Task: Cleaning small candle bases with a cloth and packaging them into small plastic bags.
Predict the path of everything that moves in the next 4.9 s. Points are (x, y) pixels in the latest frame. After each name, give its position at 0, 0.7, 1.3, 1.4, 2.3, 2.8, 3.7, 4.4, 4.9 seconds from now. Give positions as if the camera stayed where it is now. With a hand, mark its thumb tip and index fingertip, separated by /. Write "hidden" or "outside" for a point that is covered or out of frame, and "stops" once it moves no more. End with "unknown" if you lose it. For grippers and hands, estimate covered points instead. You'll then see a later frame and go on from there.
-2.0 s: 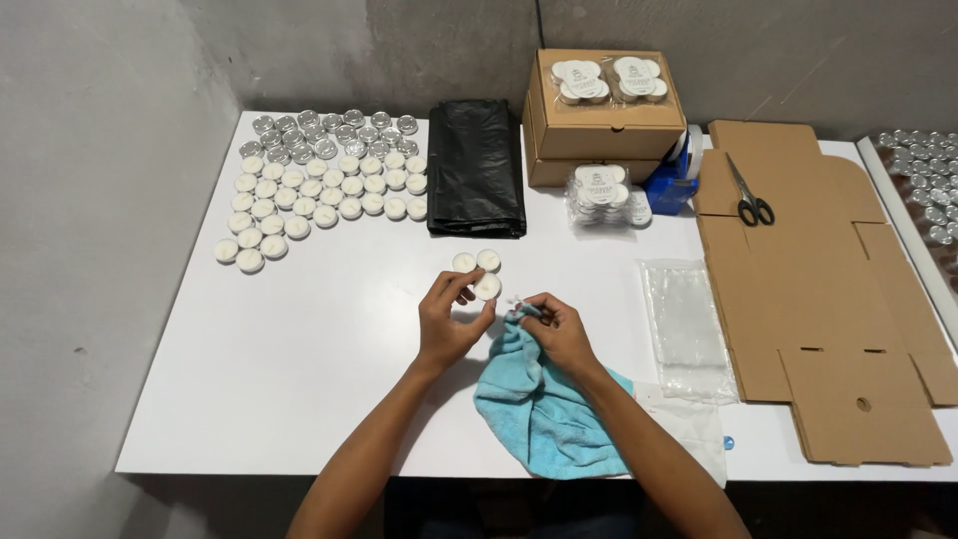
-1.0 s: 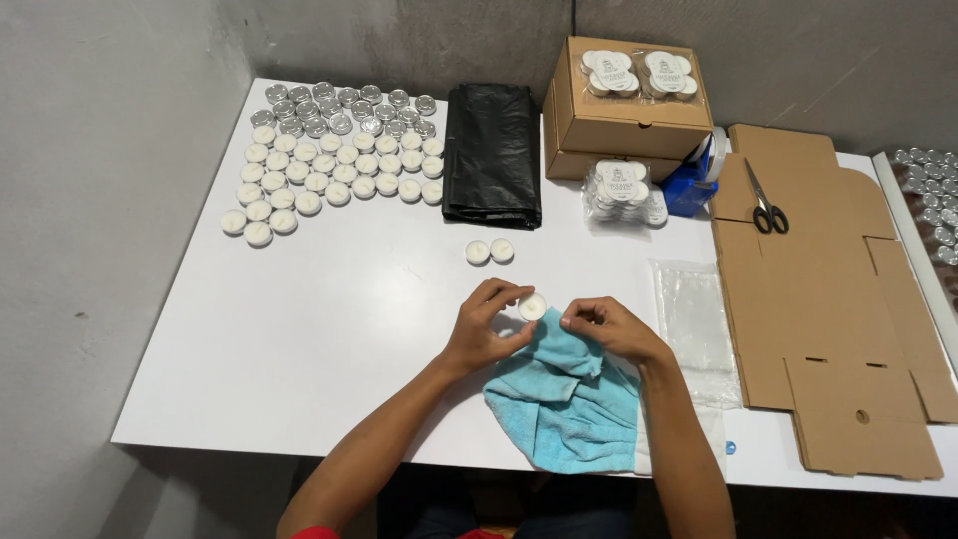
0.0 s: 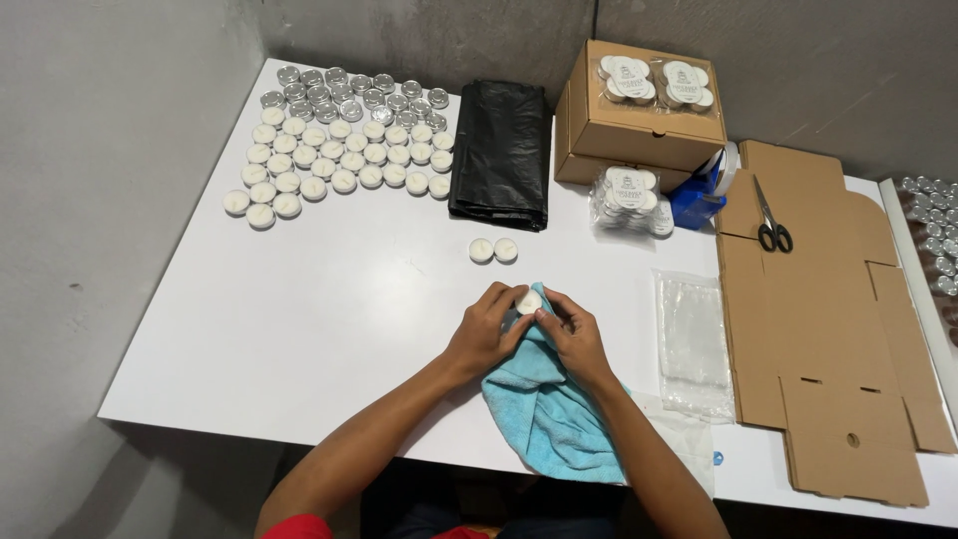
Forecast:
right hand: (542, 310)/(540, 288) (553, 315)/(556, 311) (564, 322)/(557, 309) (561, 317)/(563, 306) (554, 324)/(546, 302) (560, 319)/(549, 302) (548, 329)/(544, 308) stops

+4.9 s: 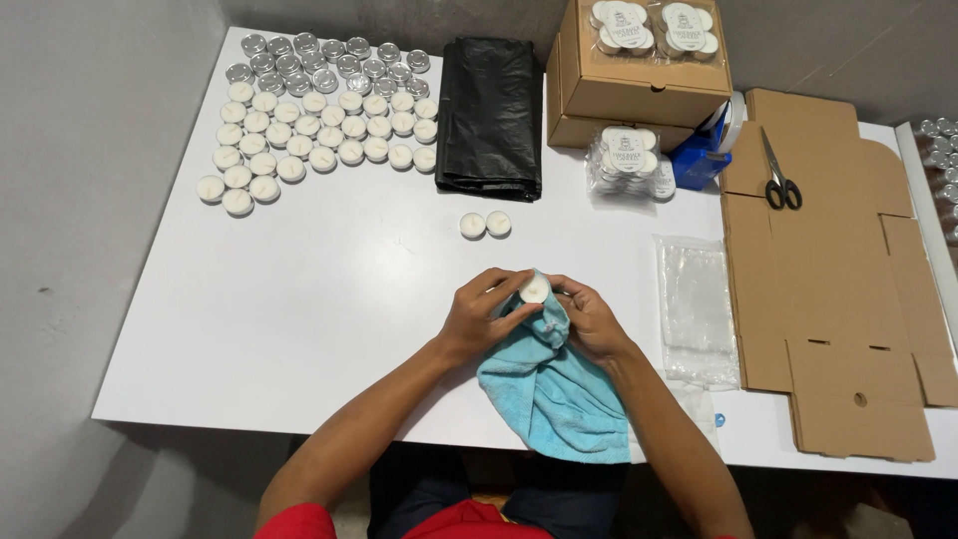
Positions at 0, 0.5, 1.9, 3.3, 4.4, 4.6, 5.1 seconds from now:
blue and white cloth: (557, 386) (556, 389) (557, 392) (560, 390) (578, 373) (589, 377) (841, 382)
white tealight candle: (534, 289) (537, 289) (539, 294) (536, 297) (518, 256) (535, 255) (542, 253)
left hand: (538, 304)/(534, 268) (541, 302)/(535, 268) (545, 308)/(538, 275) (541, 312)/(538, 277) (525, 269)/(512, 248) (542, 269)/(528, 248) (548, 271)/(530, 241)
right hand: (548, 299)/(538, 283) (553, 301)/(543, 283) (565, 299)/(554, 282) (552, 309)/(538, 280) (617, 261)/(596, 261) (613, 291)/(614, 273) outside/(952, 316)

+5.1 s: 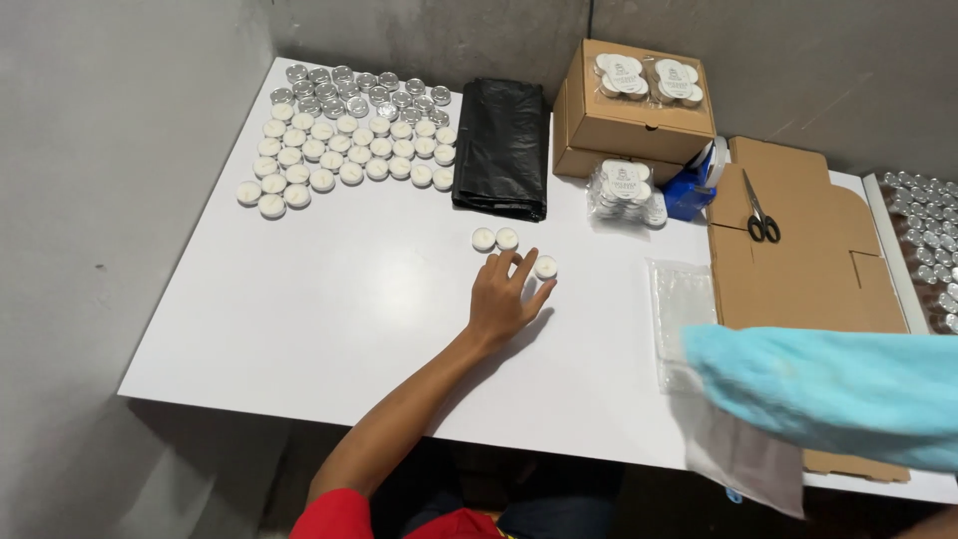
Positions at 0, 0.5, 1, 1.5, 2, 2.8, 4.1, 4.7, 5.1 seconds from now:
blue and white cloth: (816, 392) (723, 372) (701, 374) (684, 367) (666, 354) (656, 352) (654, 355) stops
white tealight candle: (271, 207) (271, 207) (271, 207) (265, 213) (491, 280) (537, 308) stops
left hand: (551, 280)/(536, 253) (526, 271)/(518, 254) (289, 221)/(250, 208) (279, 218)/(253, 212) (500, 297)/(492, 263) (539, 321)/(540, 293) stops
right hand: (931, 341)/(908, 332) (743, 302)/(733, 296) (622, 317)/(625, 345) (578, 318)/(581, 320) (555, 304)/(546, 309) (545, 320)/(539, 293) (560, 316)/(550, 305) (552, 318)/(545, 292) (547, 326)/(544, 301)

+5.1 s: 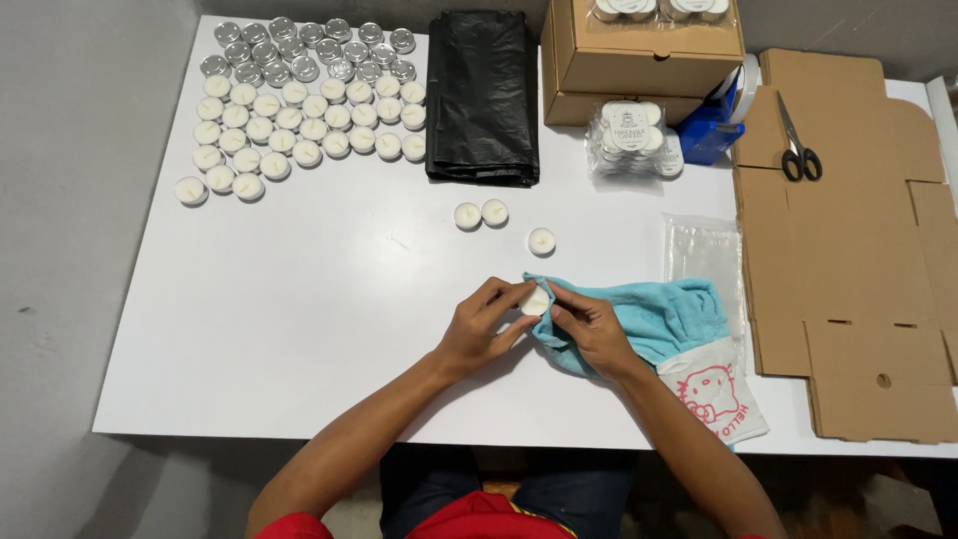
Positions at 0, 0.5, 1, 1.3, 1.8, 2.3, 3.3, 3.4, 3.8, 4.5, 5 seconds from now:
left hand: (535, 315)/(537, 282) (537, 320)/(534, 287) (539, 317)/(523, 293) (538, 313)/(531, 284) (539, 313)/(527, 274) (542, 311)/(531, 276) (533, 316)/(529, 273) (536, 313)/(524, 262) (541, 314)/(532, 275) stops
right hand: (548, 308)/(544, 279) (553, 308)/(549, 285) (552, 308)/(542, 280) (557, 311)/(548, 275) (562, 300)/(550, 267) (552, 301)/(549, 269) (553, 302)/(545, 277) (556, 301)/(547, 275) stops

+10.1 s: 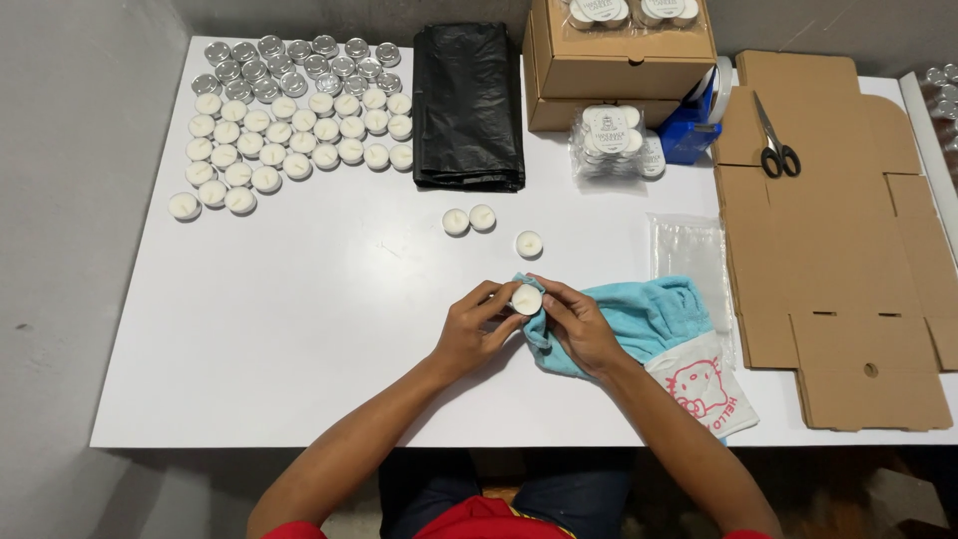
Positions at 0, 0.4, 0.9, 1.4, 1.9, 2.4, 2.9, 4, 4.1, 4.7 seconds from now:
white tealight candle: (525, 299) (524, 297) (528, 292) (527, 295) (521, 293) (518, 289) (520, 291) (517, 288) (499, 269) (477, 259)
left hand: (525, 315)/(521, 280) (524, 314)/(518, 279) (526, 311)/(516, 272) (530, 312)/(522, 276) (530, 309)/(515, 276) (527, 304)/(515, 273) (528, 307)/(519, 277) (523, 304)/(511, 272) (507, 284)/(493, 254) (483, 272)/(464, 248)
right hand: (542, 296)/(525, 278) (540, 296)/(526, 273) (539, 296)/(534, 269) (553, 294)/(532, 272) (536, 301)/(527, 274) (550, 296)/(538, 273) (533, 300)/(526, 280) (536, 301)/(534, 291) (548, 298)/(546, 288) (610, 356)/(679, 319)

